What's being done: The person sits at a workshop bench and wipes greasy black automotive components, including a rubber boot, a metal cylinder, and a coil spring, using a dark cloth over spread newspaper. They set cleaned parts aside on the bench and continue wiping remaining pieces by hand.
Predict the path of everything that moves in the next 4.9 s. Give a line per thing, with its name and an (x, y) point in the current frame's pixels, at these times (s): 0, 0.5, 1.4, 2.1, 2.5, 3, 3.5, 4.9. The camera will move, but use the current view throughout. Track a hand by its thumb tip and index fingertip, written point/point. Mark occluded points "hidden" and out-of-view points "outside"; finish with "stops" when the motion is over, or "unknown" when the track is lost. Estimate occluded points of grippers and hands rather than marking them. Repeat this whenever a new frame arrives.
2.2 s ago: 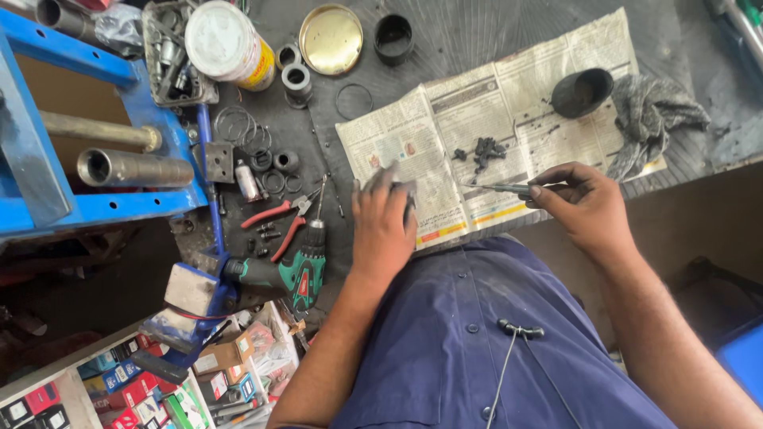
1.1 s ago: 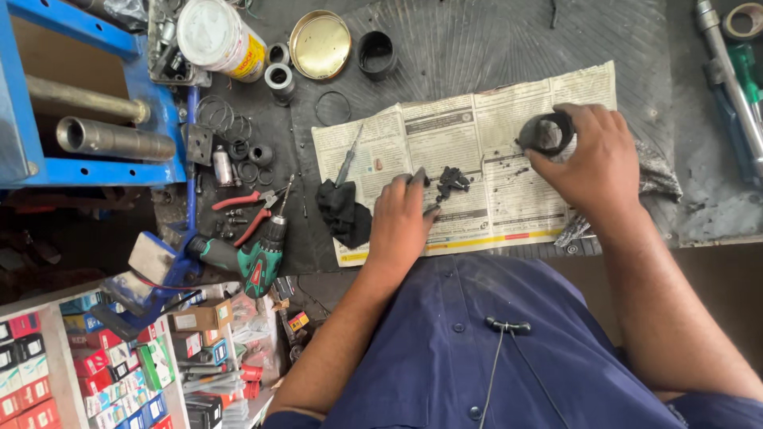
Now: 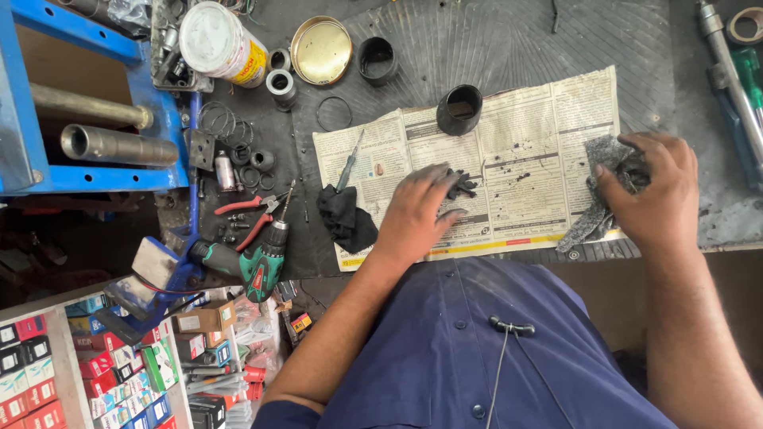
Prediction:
grey knitted rag: (610, 181) (604, 185) (615, 125) (615, 125) (615, 125) (566, 95) (513, 82) (513, 82)
clump of black greasy debris: (461, 186) (470, 189) (486, 196) (568, 208) (550, 212) hidden hidden hidden
spread newspaper sheet: (473, 170) (473, 170) (473, 170) (473, 170) (464, 164) (458, 170) (455, 166) (446, 168)
left hand: (463, 213)/(454, 174) (464, 207)/(465, 194) (489, 209)/(482, 161) (573, 228)/(577, 173) (541, 188)/(577, 179) (543, 118)/(542, 84) (552, 189)/(577, 181) (534, 183)/(573, 165)
right hand: (601, 173)/(626, 149) (579, 199)/(604, 158) (666, 140)/(705, 110) (641, 199)/(654, 177) (607, 216)/(607, 197) (555, 224)/(562, 200) (549, 220)/(556, 205) (543, 198)/(581, 197)

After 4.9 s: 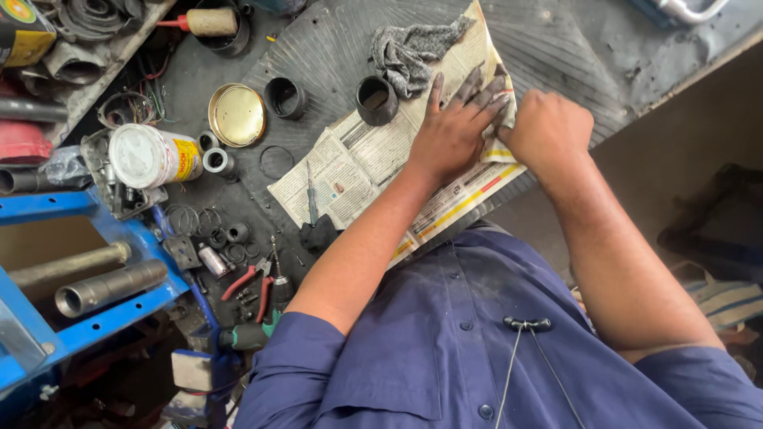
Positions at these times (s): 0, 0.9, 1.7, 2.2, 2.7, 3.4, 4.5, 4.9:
torn scrap of newspaper: hidden hidden (513, 136) (506, 136) (508, 140) (557, 142) (423, 202) (415, 203)
left hand: (482, 126)/(506, 92) (497, 120)/(516, 91) (488, 130)/(513, 94) (486, 123)/(510, 87) (495, 121)/(510, 94) (488, 126)/(500, 102) (421, 206)/(417, 193) (418, 219)/(399, 174)
right hand: (500, 135)/(532, 116) (503, 124)/(517, 109) (519, 146)/(517, 128) (499, 145)/(519, 126) (500, 152)/(509, 132) (549, 136)/(551, 128) (432, 200)/(433, 191) (435, 205)/(428, 184)

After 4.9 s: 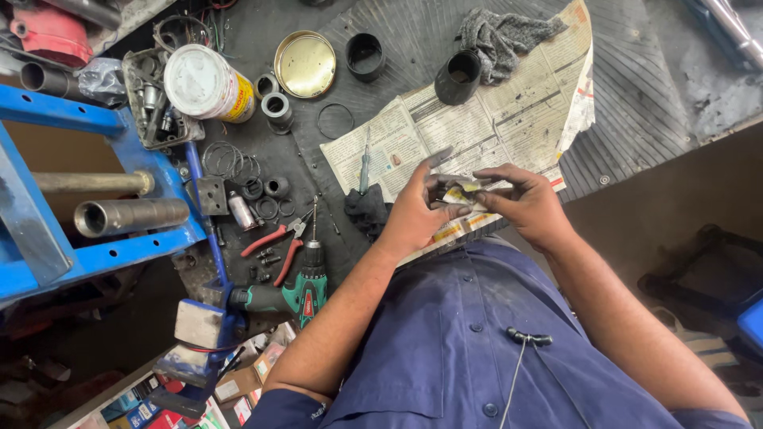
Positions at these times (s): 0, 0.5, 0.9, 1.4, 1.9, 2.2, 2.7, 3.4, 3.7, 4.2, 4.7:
black cloth: (366, 212) (366, 212) (366, 212) (366, 212) (366, 212) (366, 212) (366, 212) (366, 212) (366, 212) (366, 212) (353, 199)
torn scrap of newspaper: (461, 192) (470, 201) (465, 211) (463, 208) (438, 202) (400, 213) (245, 326) (45, 241) hidden hidden hidden
left hand: (465, 208)/(452, 161) (465, 195)/(464, 187) (469, 206)/(467, 197) (457, 221)/(457, 198) (428, 204)/(422, 188) (418, 226)/(395, 203) (243, 326)/(238, 318) (59, 283)/(29, 283) (94, 319)/(73, 316) (273, 271)/(263, 250) (351, 205)/(341, 196)
right hand: (481, 198)/(476, 176) (488, 202)/(483, 181) (482, 210)/(480, 193) (484, 198)/(481, 187) (444, 213)/(436, 192) (426, 234)/(405, 212) (370, 248)/(352, 230) (469, 238)/(476, 219) (474, 267)/(478, 246) (503, 268)/(503, 240) (521, 238)/(510, 208)

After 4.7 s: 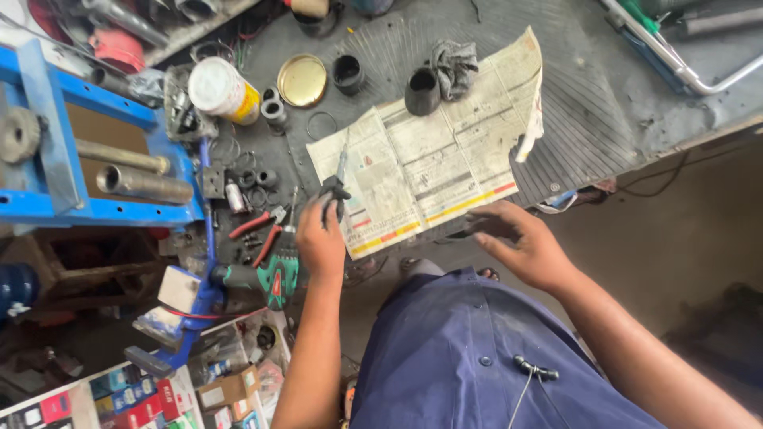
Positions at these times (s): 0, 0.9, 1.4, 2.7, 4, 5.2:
black cloth: (333, 195) (449, 146) (490, 114) (460, 132) (393, 152) (383, 164)
large black hollow cylinder: (422, 91) (422, 91) (422, 91) (422, 91) (415, 122) (434, 135)
spread newspaper sheet: (429, 157) (429, 157) (443, 158) (440, 142) stops
left hand: (333, 204)/(325, 195) (444, 167)/(435, 141) (500, 154)/(497, 119) (459, 165)/(450, 134) (389, 164)/(376, 147) (395, 170)/(375, 162)
right hand: (478, 239)/(471, 211) (474, 171)/(486, 133) (511, 167)/(523, 111) (462, 107)/(440, 123) (425, 132)/(422, 109) (470, 128)/(431, 137)

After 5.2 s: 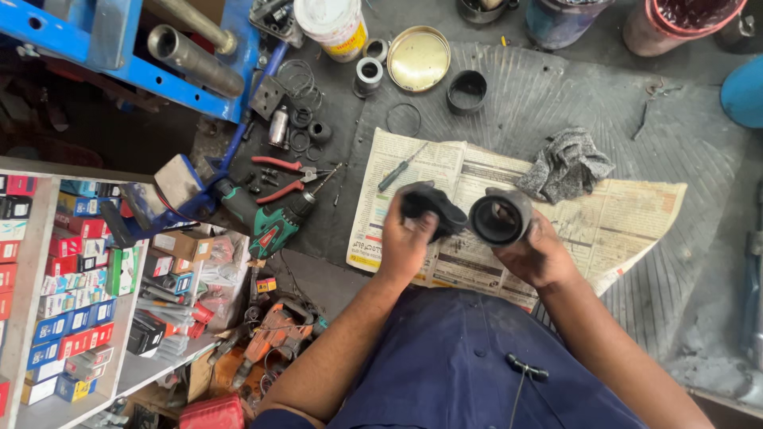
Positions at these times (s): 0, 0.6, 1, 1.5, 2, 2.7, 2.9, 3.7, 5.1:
black cloth: (434, 210) (449, 219) (449, 219) (451, 222) (446, 223) (446, 223) (446, 223) (442, 212) (458, 218)
large black hollow cylinder: (501, 217) (527, 105) (511, 86) (510, 92) stops
small black rubber boot: (320, 132) (320, 132) (320, 132) (320, 132) (325, 130) (433, 227) (477, 236) (549, 211) (535, 217)
left hand: (441, 212)/(429, 187) (452, 244)/(458, 218) (461, 259)/(468, 234) (455, 236)/(455, 212) (341, 140)/(320, 117) (412, 237)/(434, 204) (464, 246)/(471, 223) (430, 179)/(435, 178) (453, 196)/(464, 191)
right hand: (536, 231)/(495, 199) (516, 133)/(555, 73) (506, 115)/(541, 61) (503, 117)/(543, 53) (554, 241)/(578, 207) (517, 246)/(531, 210) (474, 257)/(482, 207) (557, 212)/(552, 180) (527, 233)/(525, 190)

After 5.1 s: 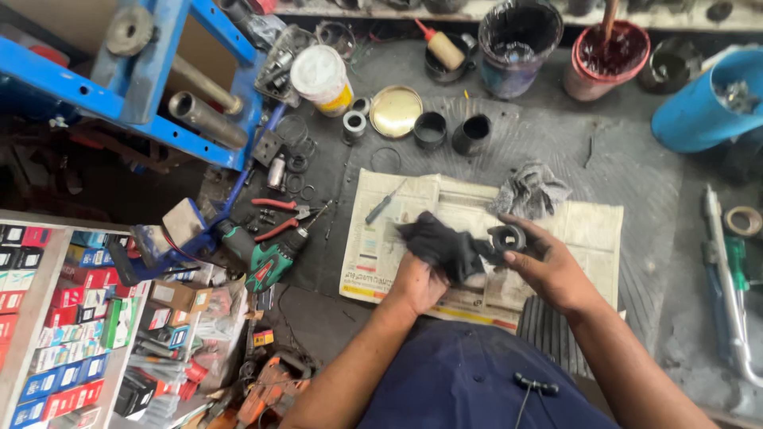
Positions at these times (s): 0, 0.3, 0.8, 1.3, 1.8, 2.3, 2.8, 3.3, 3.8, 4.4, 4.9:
black cloth: (441, 247) (443, 235) (475, 252) (469, 269) (479, 271) (481, 253) (471, 259) (479, 262) (425, 218) (478, 253) (464, 247)
small black rubber boot: (508, 240) (508, 230) (508, 246) (495, 270) hidden hidden hidden hidden (601, 206) (542, 237) (559, 223)
left hand: (437, 228)/(446, 224) (447, 238)/(451, 224) (483, 272)/(486, 258) (473, 277)/(486, 265) (477, 286)/(483, 274) (484, 263)/(492, 261) (478, 267)/(481, 249) (478, 256)/(485, 262) (443, 251)/(438, 225) (454, 253)/(442, 230) (452, 248)/(436, 233)
right hand: (504, 257)/(500, 219) (511, 250)/(507, 211) (504, 270)/(497, 233) (501, 283)/(489, 260) (500, 249)/(486, 237) (500, 268)/(501, 238) (499, 248)/(480, 249) (511, 270)/(502, 243) (592, 218)/(617, 193) (542, 256)/(544, 221) (539, 236)/(554, 207)

